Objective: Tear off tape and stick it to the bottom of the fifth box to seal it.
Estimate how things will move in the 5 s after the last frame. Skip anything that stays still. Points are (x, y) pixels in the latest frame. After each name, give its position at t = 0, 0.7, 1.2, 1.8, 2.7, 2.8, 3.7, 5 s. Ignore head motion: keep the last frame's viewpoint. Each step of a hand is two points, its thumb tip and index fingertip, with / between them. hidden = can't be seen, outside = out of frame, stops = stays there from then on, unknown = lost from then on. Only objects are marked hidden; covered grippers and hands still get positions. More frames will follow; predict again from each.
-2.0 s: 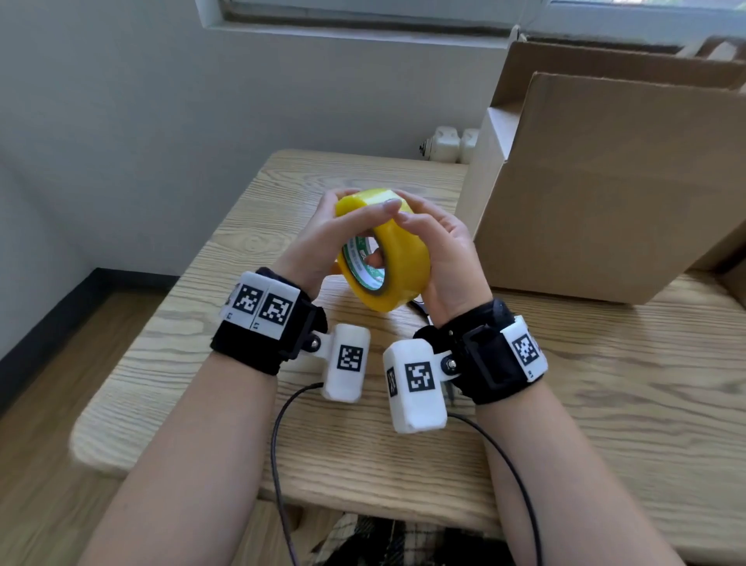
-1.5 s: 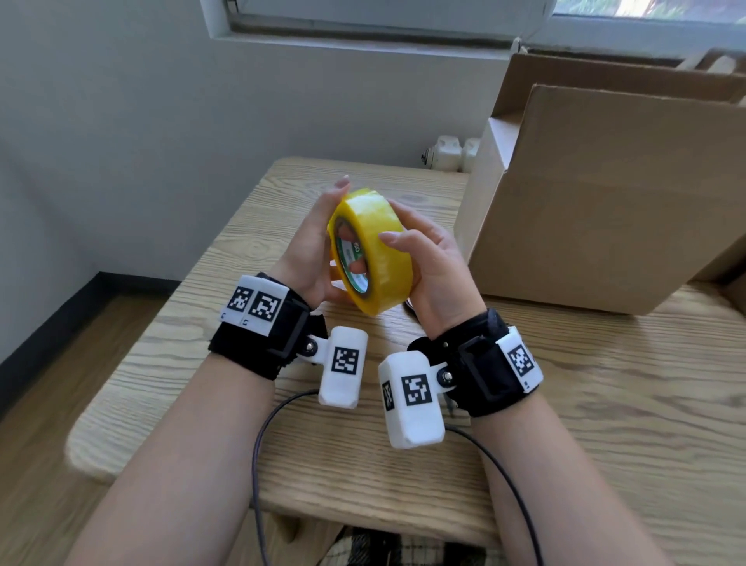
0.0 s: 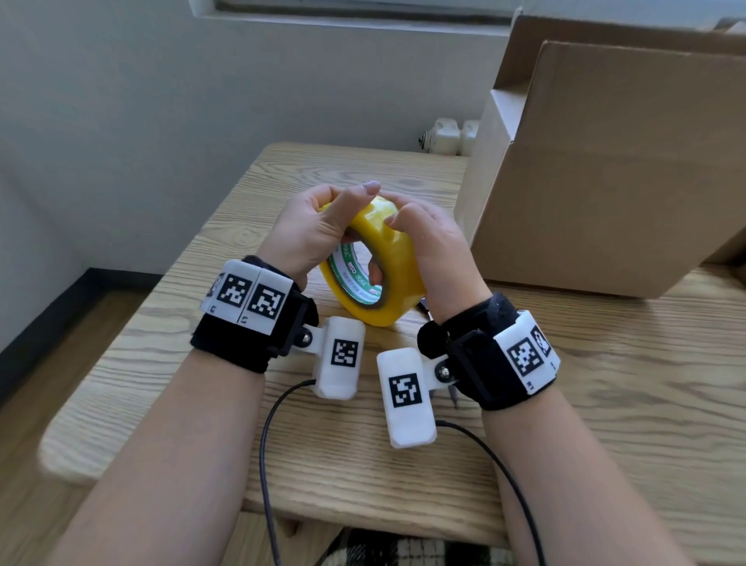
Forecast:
left hand: (381, 182)/(370, 200) (386, 181)/(346, 202) (384, 178)/(344, 208) (381, 177)/(347, 206) (387, 186)/(352, 206) (388, 187)/(353, 207) (399, 188)/(356, 209) (414, 193)/(359, 212)
right hand: (391, 222)/(360, 203) (386, 203)/(370, 190) (388, 211)/(373, 185) (403, 211)/(377, 194) (400, 216)/(390, 199) (397, 210)/(388, 201) (398, 213)/(392, 205) (405, 208)/(399, 206)

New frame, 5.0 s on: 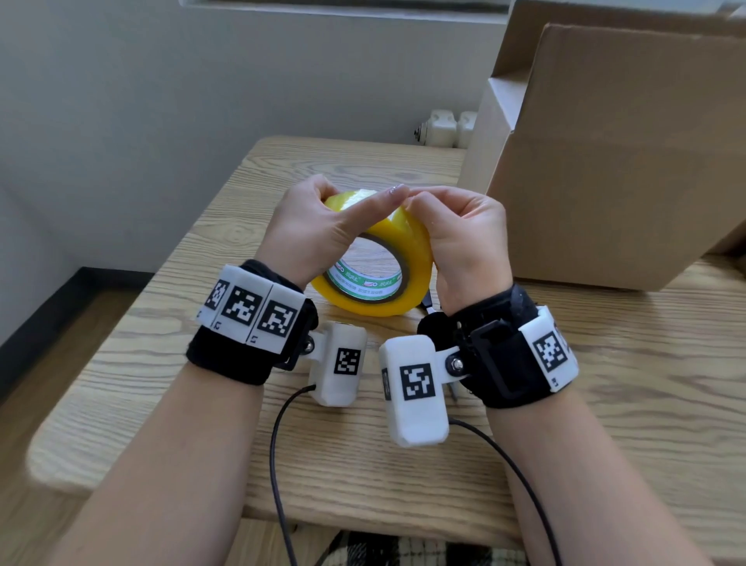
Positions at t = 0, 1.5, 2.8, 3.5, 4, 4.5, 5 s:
yellow tape roll: (372, 254) (366, 252) (334, 249) (336, 246) (346, 249) (345, 247) (335, 229)
left hand: (411, 186)/(354, 206) (397, 176)/(349, 203) (383, 187)/(321, 194) (378, 189)/(318, 192) (363, 192)/(331, 195) (374, 192)/(352, 203) (331, 180)/(326, 163)
right hand: (402, 202)/(396, 199) (399, 204)/(390, 197) (384, 220)/(396, 240) (382, 211)/(390, 234) (397, 200)/(407, 224) (400, 198)/(406, 221) (428, 189)/(419, 204)

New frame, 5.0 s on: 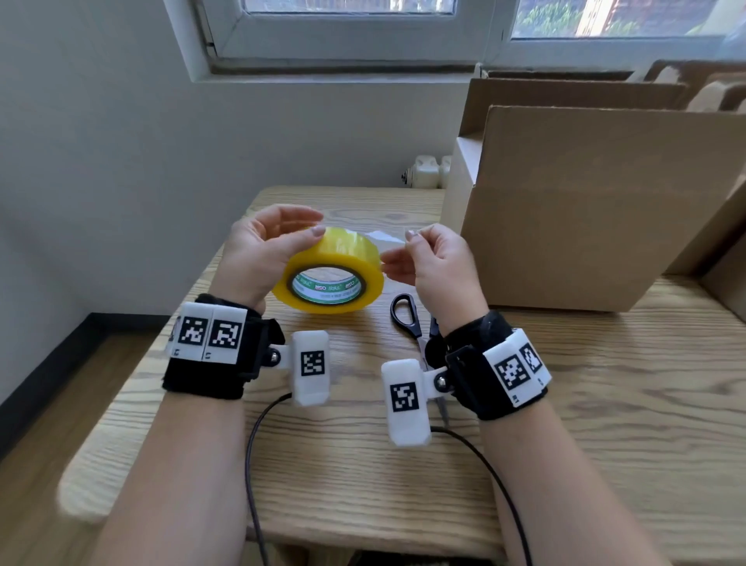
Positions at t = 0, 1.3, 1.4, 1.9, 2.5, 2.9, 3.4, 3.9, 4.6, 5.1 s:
yellow tape roll: (330, 272) (421, 302) (437, 315) (451, 303) (487, 311) (461, 310) (421, 284) (392, 306) (366, 301) (332, 305)
strip of clear tape: (387, 239) (493, 275) (513, 282) (609, 288) (629, 301) (642, 309) (634, 296) (604, 339) (569, 334) (546, 347)
left hand: (325, 231)/(319, 217) (449, 247)/(386, 302) (482, 245)/(400, 295) (484, 256)/(448, 267) (571, 269)/(490, 266) (503, 250)/(480, 266) (412, 205)/(400, 246) (378, 242)/(379, 251) (335, 242)/(337, 251) (308, 247)/(311, 253)
right hand: (409, 233)/(401, 248) (558, 260)/(545, 278) (580, 264)/(568, 286) (739, 287)/(724, 301) (740, 312)/(706, 324) outside outside outside/(733, 362) outside/(713, 362) outside/(707, 350)

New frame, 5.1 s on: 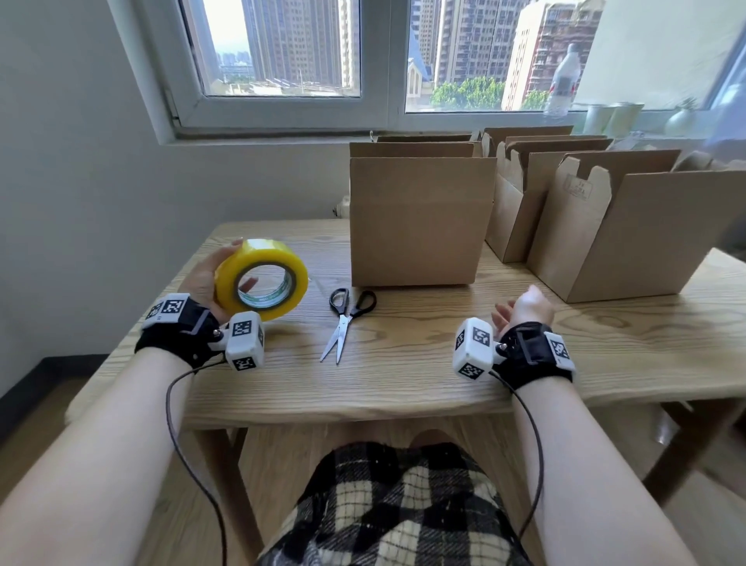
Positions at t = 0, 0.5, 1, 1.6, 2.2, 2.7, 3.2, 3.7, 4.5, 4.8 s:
yellow tape roll: (262, 279) (251, 263) (264, 265) (263, 257) (261, 270) (253, 281) (264, 285) (272, 271) (283, 273) (273, 275)
black-handled scissors: (344, 321) (341, 330) (312, 333) (285, 348) (300, 359) (308, 352) (388, 250) (396, 263) (392, 252) (349, 304)
strip of clear tape: (402, 298) hidden hidden hidden hidden (312, 306) (326, 295) (338, 285) (332, 296) (329, 300)
left hand: (245, 242)/(246, 245) (230, 226)/(234, 229) (246, 226)/(249, 232) (242, 219)/(251, 228) (247, 231)/(250, 237) (241, 237)/(243, 247) (251, 239)/(255, 246) (253, 228)/(256, 244) (276, 239)/(273, 249) (261, 238)/(261, 245)
right hand: (528, 290)/(509, 298) (346, 312)/(328, 319) (329, 330)/(301, 325) (321, 334)/(287, 329) (309, 354)/(318, 351) (310, 360)/(311, 335) (361, 280)/(361, 258) (375, 286)/(367, 270) (374, 236)/(371, 272) (337, 277)/(328, 321)

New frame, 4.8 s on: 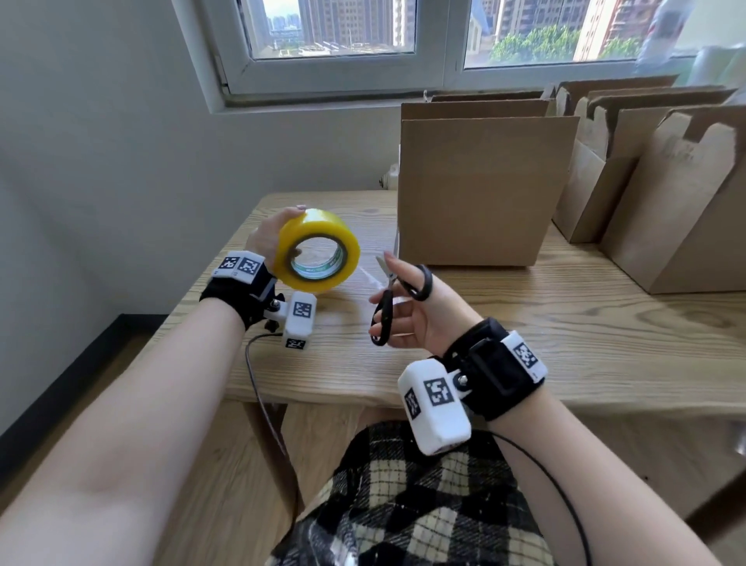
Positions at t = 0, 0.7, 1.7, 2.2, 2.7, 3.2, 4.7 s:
yellow tape roll: (316, 250) (278, 262) (274, 261) (268, 260) (285, 261) (282, 262) (278, 258)
black-handled scissors: (393, 284) (387, 263) (352, 256) (380, 253) (363, 276) (324, 289) (326, 288)
strip of clear tape: (372, 278) (349, 286) (339, 259) (348, 267) (338, 266) (371, 283) (362, 278)
left hand: (305, 210)/(304, 218) (273, 222)/(285, 210) (317, 227)/(306, 232) (321, 246)/(298, 240) (324, 248)/(300, 243) (320, 247)/(295, 247) (317, 236)/(300, 240)
right hand: (383, 255)/(371, 302) (369, 251)/(362, 279) (326, 255)/(342, 269) (364, 238)/(365, 256) (354, 253)/(341, 289) (304, 272)/(311, 303) (308, 278)/(316, 300)

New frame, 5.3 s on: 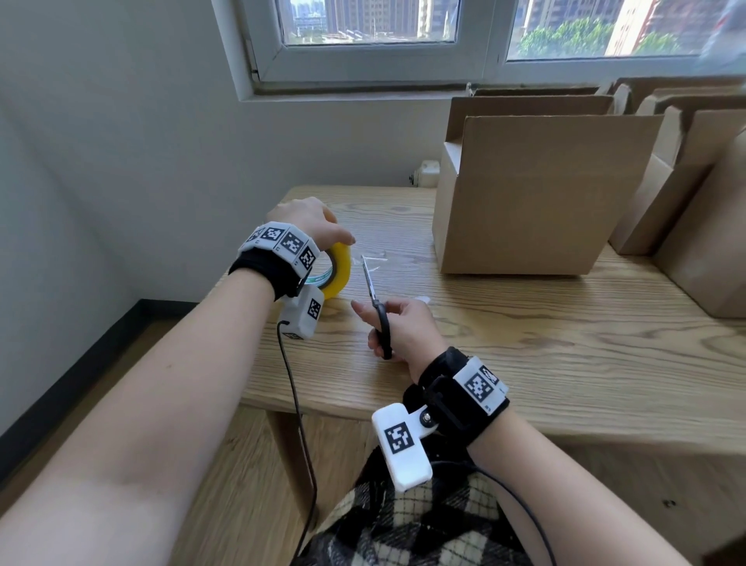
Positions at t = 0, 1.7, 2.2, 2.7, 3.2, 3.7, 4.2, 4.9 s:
yellow tape roll: (328, 261) (374, 266) stops
black-handled scissors: (375, 303) (462, 276) (526, 296) (523, 312) (535, 332) stops
strip of clear tape: (399, 280) (411, 285) (418, 306) (423, 308) (426, 312) (419, 303) (426, 299) (472, 200)
left hand: (356, 235)/(336, 235) (418, 260)/(424, 253) (403, 277)/(399, 259) (392, 280)/(389, 281) (439, 296)/(399, 276) (393, 275)/(404, 277) (407, 247)/(419, 255) (465, 98)/(483, 107)
right hand: (353, 299)/(362, 314) (470, 259)/(431, 291) (506, 305)/(532, 305) (523, 307)/(536, 309) (487, 277)/(491, 279) (437, 283)/(435, 267) (445, 236)/(442, 240) (477, 195)/(476, 173)

